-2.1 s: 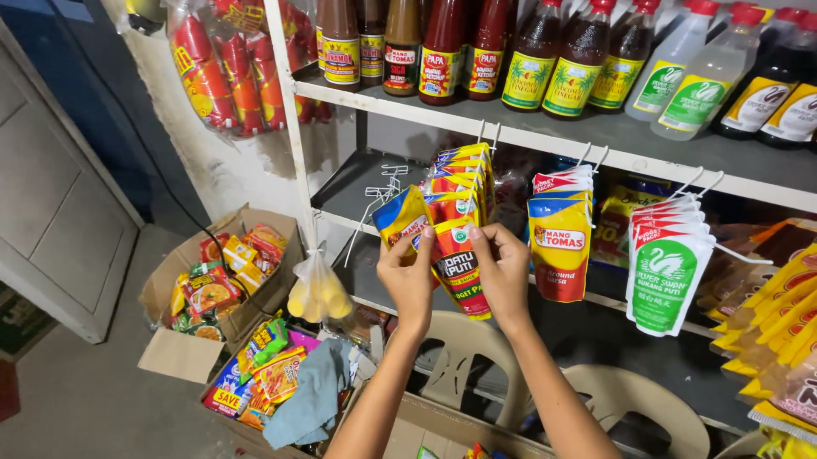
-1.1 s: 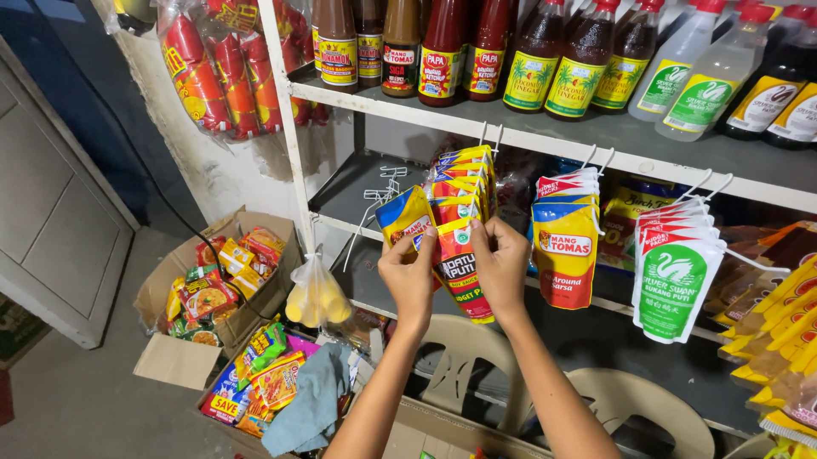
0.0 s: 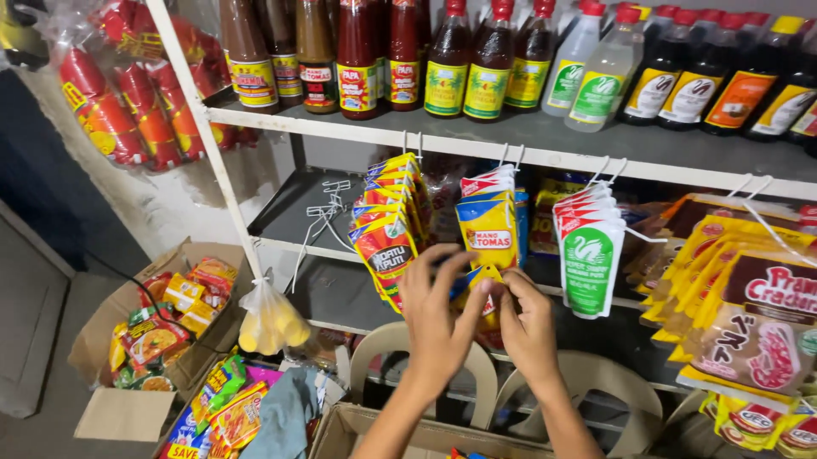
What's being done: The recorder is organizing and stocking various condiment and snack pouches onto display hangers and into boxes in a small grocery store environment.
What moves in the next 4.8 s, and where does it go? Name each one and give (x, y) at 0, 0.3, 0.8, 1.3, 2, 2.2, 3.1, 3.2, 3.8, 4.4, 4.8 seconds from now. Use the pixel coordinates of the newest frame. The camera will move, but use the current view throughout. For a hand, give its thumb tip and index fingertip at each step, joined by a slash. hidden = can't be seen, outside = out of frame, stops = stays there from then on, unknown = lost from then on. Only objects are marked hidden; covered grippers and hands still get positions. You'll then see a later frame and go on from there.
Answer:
yellow, blue and red Mang Tomas sauce pouch: (485, 300) (503, 295) (513, 278) (517, 269) (521, 236) (516, 229) hidden hidden hidden hidden hidden
left hand: (478, 282)/(451, 251) (509, 259)/(504, 249) (506, 229)/(503, 231) (510, 221)/(506, 225) (514, 218)/(505, 201) (520, 235)/(508, 200) outside outside outside outside outside
right hand: (493, 283)/(493, 285) (515, 262)/(509, 266) (528, 236)/(523, 252) (529, 232)/(527, 241) (526, 244)/(530, 250) (523, 267)/(529, 262) outside outside outside outside outside

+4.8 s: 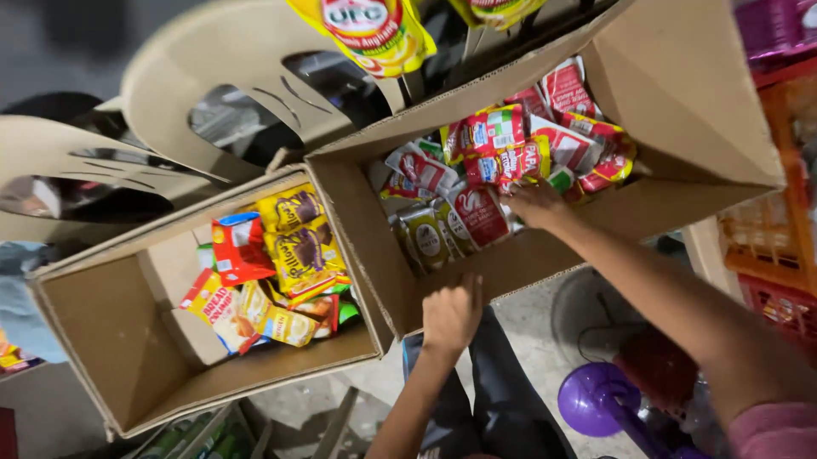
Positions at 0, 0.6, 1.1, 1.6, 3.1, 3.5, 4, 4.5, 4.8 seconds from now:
green and white vinegar pouch: (557, 182) (455, 191) (400, 185) stops
red and yellow ketchup pouch: (485, 133) (485, 133) (480, 132) (450, 152) hidden hidden hidden hidden hidden
red and yellow Papa ketchup pouch: (508, 163) (508, 163) (508, 163) (481, 199) hidden hidden hidden hidden hidden
red and white condiment pouch: (564, 144) (564, 144) (564, 144) (564, 144) (469, 200) (490, 184) (490, 184) (490, 184) hidden
red and white Silver Swan pouch: hidden hidden hidden (527, 194) (527, 194) (521, 196) (519, 197) (517, 170) (479, 194)
left hand: (478, 287)/(473, 287) (480, 279)/(473, 275) (480, 277)/(475, 273) (477, 273)/(474, 271) (474, 272)/(471, 271) (474, 274)/(471, 272) (487, 271)/(482, 275) stops
right hand: (517, 209)/(502, 198) (481, 196)/(480, 196) (494, 156)/(525, 111) (485, 179)/(508, 163) (460, 194)/(468, 177) (517, 175)/(553, 158) (516, 204)/(557, 176) (512, 190)/(524, 180) (480, 184)/(483, 176)

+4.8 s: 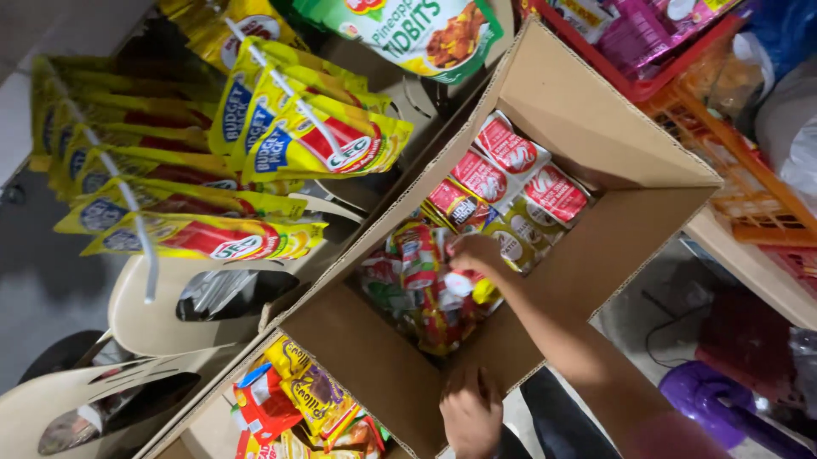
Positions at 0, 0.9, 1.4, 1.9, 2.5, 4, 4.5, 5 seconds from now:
red and white Silver Swan pouch: (460, 274) (476, 252) (476, 252) (476, 252) (476, 252) (476, 252) hidden hidden
yellow and silver patis pouches: (523, 235) (530, 219) (531, 221) (537, 223) outside hidden hidden outside
left hand: (485, 371)/(481, 372) (488, 372)/(479, 370) (487, 371)/(484, 380) (487, 366)/(481, 362) (528, 371)/(516, 343) unknown
right hand: (457, 263)/(458, 253) (521, 236)/(531, 208) (510, 242)/(516, 237) (514, 238)/(516, 233) (561, 406)/(544, 362) (503, 230)/(513, 232) (427, 287)/(426, 273) unknown

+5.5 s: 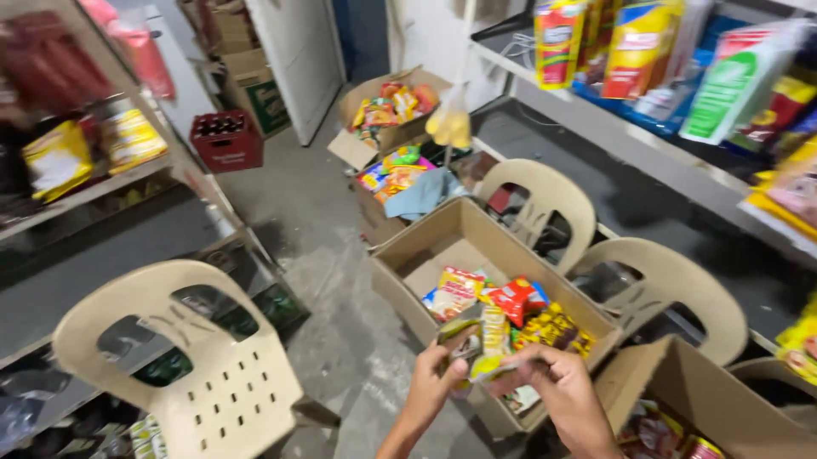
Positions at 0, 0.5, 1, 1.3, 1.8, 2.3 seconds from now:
yellow and silver patis pouches: (475, 351) (406, 351) (389, 295) (408, 258) (417, 206) (375, 173)
left hand: (462, 358)/(470, 333) (406, 335)/(414, 329) (370, 266)/(393, 275) (405, 237)/(415, 244) (422, 201)/(427, 205) (373, 166)/(381, 163)
right hand: (518, 365)/(504, 361) (437, 305)/(418, 315) (405, 258)/(407, 267) (424, 228)/(425, 238) (437, 184)/(435, 192) (459, 58)/(461, 64)

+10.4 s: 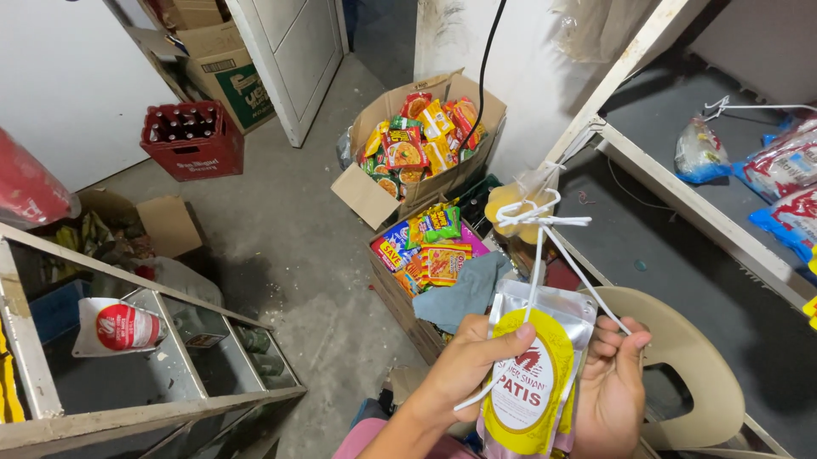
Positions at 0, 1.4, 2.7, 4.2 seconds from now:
yellow and silver patis pouches: (530, 376) (531, 375) (479, 293) (522, 286)
white wire display hook: (534, 280) (537, 291) (482, 245) (716, 45)
white wire display hook: (581, 274) (566, 288) (624, 107) (573, 40)
left hand: (529, 332)/(544, 344) (528, 329)/(546, 343) (485, 265)/(493, 273) (524, 252)/(537, 274)
right hand: (649, 340)/(628, 324) (600, 372)/(594, 355) (614, 143)/(600, 125) (813, 58)/outside

